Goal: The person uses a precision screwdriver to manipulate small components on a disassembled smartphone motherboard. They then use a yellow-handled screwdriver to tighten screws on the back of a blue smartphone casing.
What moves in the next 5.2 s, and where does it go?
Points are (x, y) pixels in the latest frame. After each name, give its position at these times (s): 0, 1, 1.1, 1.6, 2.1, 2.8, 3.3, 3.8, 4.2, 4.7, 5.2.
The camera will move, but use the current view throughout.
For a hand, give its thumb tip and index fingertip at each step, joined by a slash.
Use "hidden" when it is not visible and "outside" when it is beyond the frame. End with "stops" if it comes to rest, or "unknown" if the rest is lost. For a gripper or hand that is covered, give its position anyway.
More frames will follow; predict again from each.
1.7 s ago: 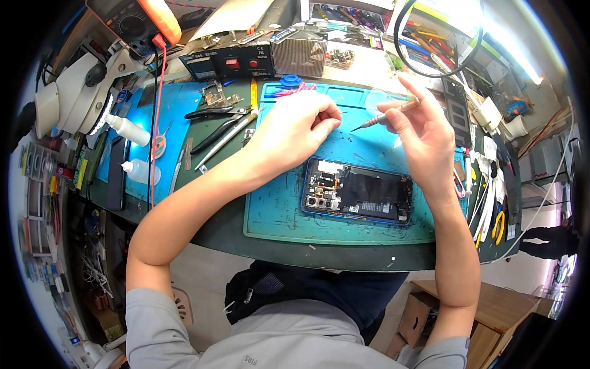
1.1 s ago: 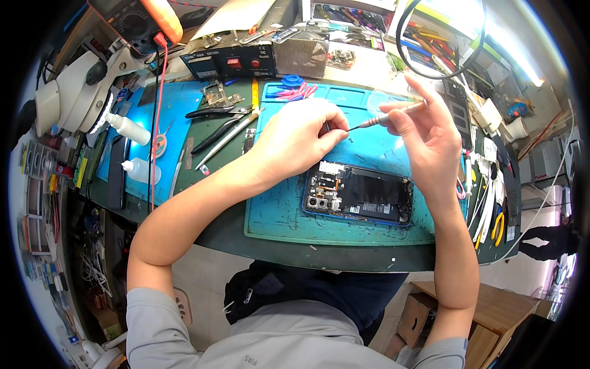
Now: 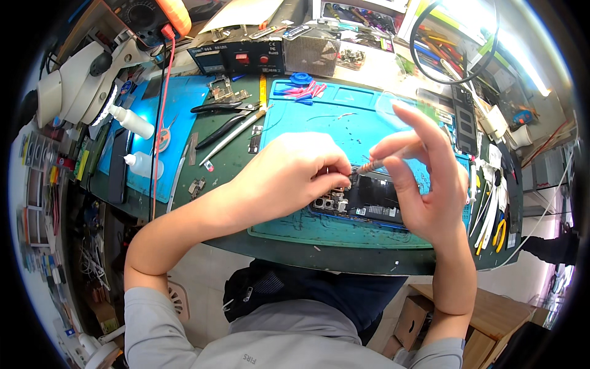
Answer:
silver precision screwdriver with orange rings: (383, 161) (369, 184) (369, 185) (369, 183) (371, 177) (368, 180) (366, 180) (366, 177) (367, 177) (419, 121) (403, 122)
left hand: (343, 183)/(344, 171) (330, 195)/(344, 188) (329, 195)/(343, 189) (331, 197)/(341, 189) (335, 194)/(341, 184) (320, 159)/(323, 147) (321, 154)/(324, 144) (321, 155)/(324, 147) (321, 156)/(325, 148) (321, 149)/(324, 140) (357, 139)/(355, 134)
right hand: (389, 156)/(393, 104) (368, 185)/(355, 144) (367, 185)/(355, 145) (366, 185)/(350, 146) (363, 181)/(356, 135) (357, 188)/(353, 127) (363, 185)/(353, 130) (360, 187)/(353, 127) (362, 186)/(356, 125) (420, 119)/(434, 79) (408, 117)/(417, 82)

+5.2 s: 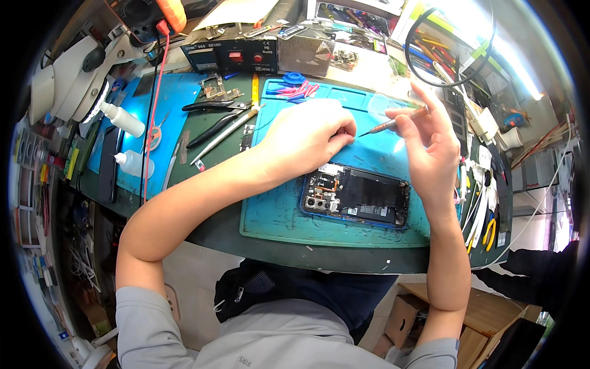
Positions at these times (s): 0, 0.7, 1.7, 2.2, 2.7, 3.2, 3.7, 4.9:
silver precision screwdriver with orange rings: (394, 123) (403, 119) (398, 124) (397, 125) (394, 126) (370, 150) (365, 158) (370, 160)
left hand: (347, 140)/(345, 134) (350, 137)/(346, 132) (333, 139)/(339, 129) (334, 136)/(337, 124) (338, 142)/(340, 131) (310, 166)/(316, 150) (303, 167)/(311, 149) (288, 182)/(327, 152)
right hand: (399, 118)/(409, 84) (410, 113)/(422, 81) (406, 117)/(417, 84) (406, 120)/(415, 86) (412, 118)/(418, 87) (384, 152)/(395, 109) (371, 168)/(386, 129) (370, 164)/(380, 128)

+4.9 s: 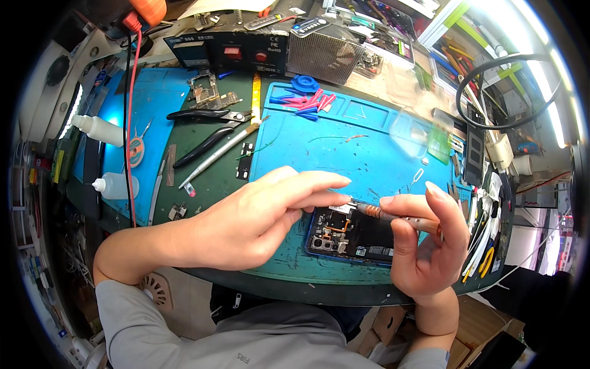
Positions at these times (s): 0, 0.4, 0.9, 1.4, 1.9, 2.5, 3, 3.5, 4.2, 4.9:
silver precision screwdriver with orange rings: (395, 218) (384, 211) (383, 205) (372, 209) (368, 213) (380, 218) (381, 218) (380, 217) (394, 247) (379, 252)
left hand: (293, 216)/(342, 186) (278, 200)/(326, 168) (282, 194)/(325, 160) (284, 194)/(319, 157) (290, 206)/(321, 169) (307, 223)/(333, 183) (307, 213)/(332, 176) (309, 212)/(335, 175) (294, 254)/(350, 213) (294, 274)/(352, 231)
right hand: (392, 217)/(416, 186) (371, 215)/(392, 188) (382, 211)/(391, 196) (372, 214)/(381, 199) (361, 219)/(377, 199) (379, 222)/(400, 174) (378, 222)/(401, 174) (377, 216)/(400, 172) (385, 247)/(406, 221) (361, 285)/(359, 272)

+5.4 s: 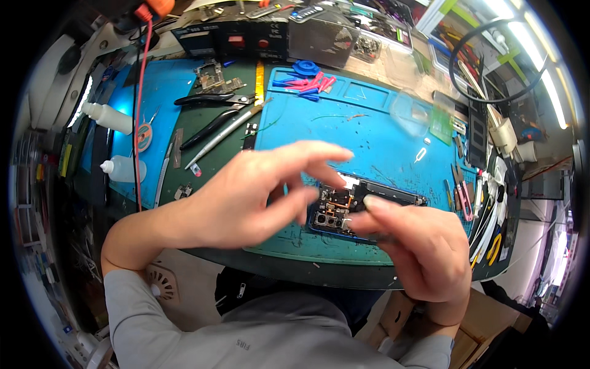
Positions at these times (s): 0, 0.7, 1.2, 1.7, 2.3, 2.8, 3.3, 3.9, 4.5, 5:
silver precision screwdriver with orange rings: (371, 224) (379, 233) (428, 149) (429, 143) (424, 151) (397, 166) (392, 165) (387, 159) (388, 157) (425, 142)
left hand: (302, 195)/(346, 155) (347, 143)/(344, 134) (346, 158)/(343, 148) (369, 145)/(368, 126) (363, 163)/(370, 142) (346, 172)/(363, 151) (344, 144)/(345, 133) (351, 144)/(350, 136) (349, 141)/(355, 123) (355, 150)/(363, 128)
right hand: (362, 251)/(372, 194) (377, 232)/(374, 190) (446, 142)/(458, 103) (446, 141)/(461, 105) (431, 149)/(452, 109) (398, 164)/(405, 125) (392, 163)/(394, 109) (383, 159)/(390, 93) (381, 158)/(389, 95) (429, 140)/(449, 86)

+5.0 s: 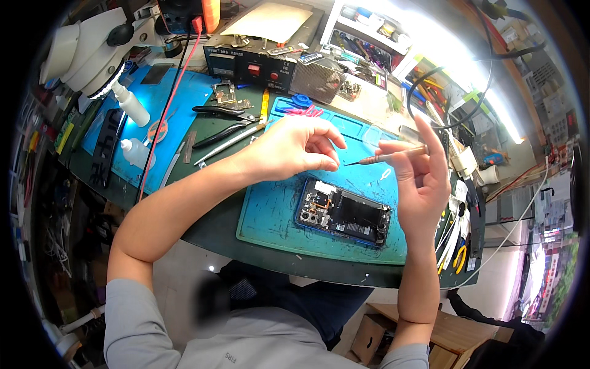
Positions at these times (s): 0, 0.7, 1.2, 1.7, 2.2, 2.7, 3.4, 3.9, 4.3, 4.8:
silver precision screwdriver with orange rings: (387, 157) (383, 159) (373, 165) (375, 167) (376, 169) (377, 168) (344, 193) (335, 195) (335, 197) (327, 194)
left hand: (334, 165)/(341, 150) (336, 168)/(345, 153) (331, 174)/(347, 156) (332, 177)/(352, 157) (331, 179)/(350, 155) (330, 178)/(352, 154) (302, 205)/(323, 182) (295, 206)/(316, 186) stops
right hand: (390, 155)/(407, 116) (392, 153)/(405, 124) (382, 163)/(397, 122) (384, 165)/(400, 125) (386, 165)/(401, 126) (383, 167)/(399, 127) (343, 190)/(358, 144) (338, 193)/(342, 149) (338, 197)/(335, 156) (326, 198)/(319, 158)

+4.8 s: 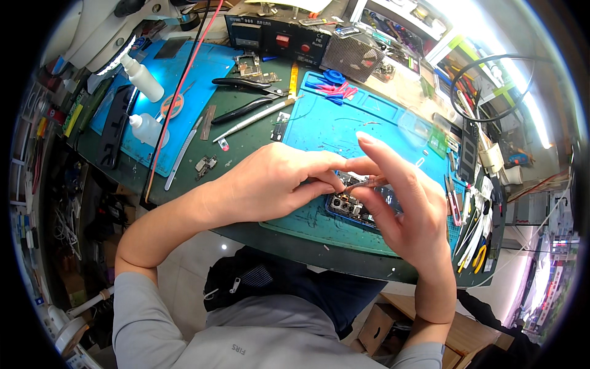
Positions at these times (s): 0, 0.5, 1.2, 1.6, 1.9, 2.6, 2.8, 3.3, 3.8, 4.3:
silver precision screwdriver with orange rings: (367, 183) (372, 180) (372, 175) (373, 176) (430, 142) (423, 138) (425, 138) (421, 141) (411, 150) (385, 149)
left hand: (323, 192)/(351, 169) (326, 183)/(350, 160) (348, 83)/(355, 68) (345, 96)/(351, 80) (353, 125)/(361, 110) (370, 150)/(370, 143) (372, 140)/(372, 134) (373, 147)/(384, 126) (363, 151)/(380, 132) (334, 159)/(355, 141)
right hand: (364, 186)/(362, 140) (364, 187)/(366, 137) (363, 182)/(367, 128) (365, 180)/(362, 129) (434, 140)/(450, 106) (433, 134)/(447, 106) (436, 134)/(451, 106) (430, 140)/(448, 108) (415, 150)/(436, 108) (386, 147)/(398, 105)

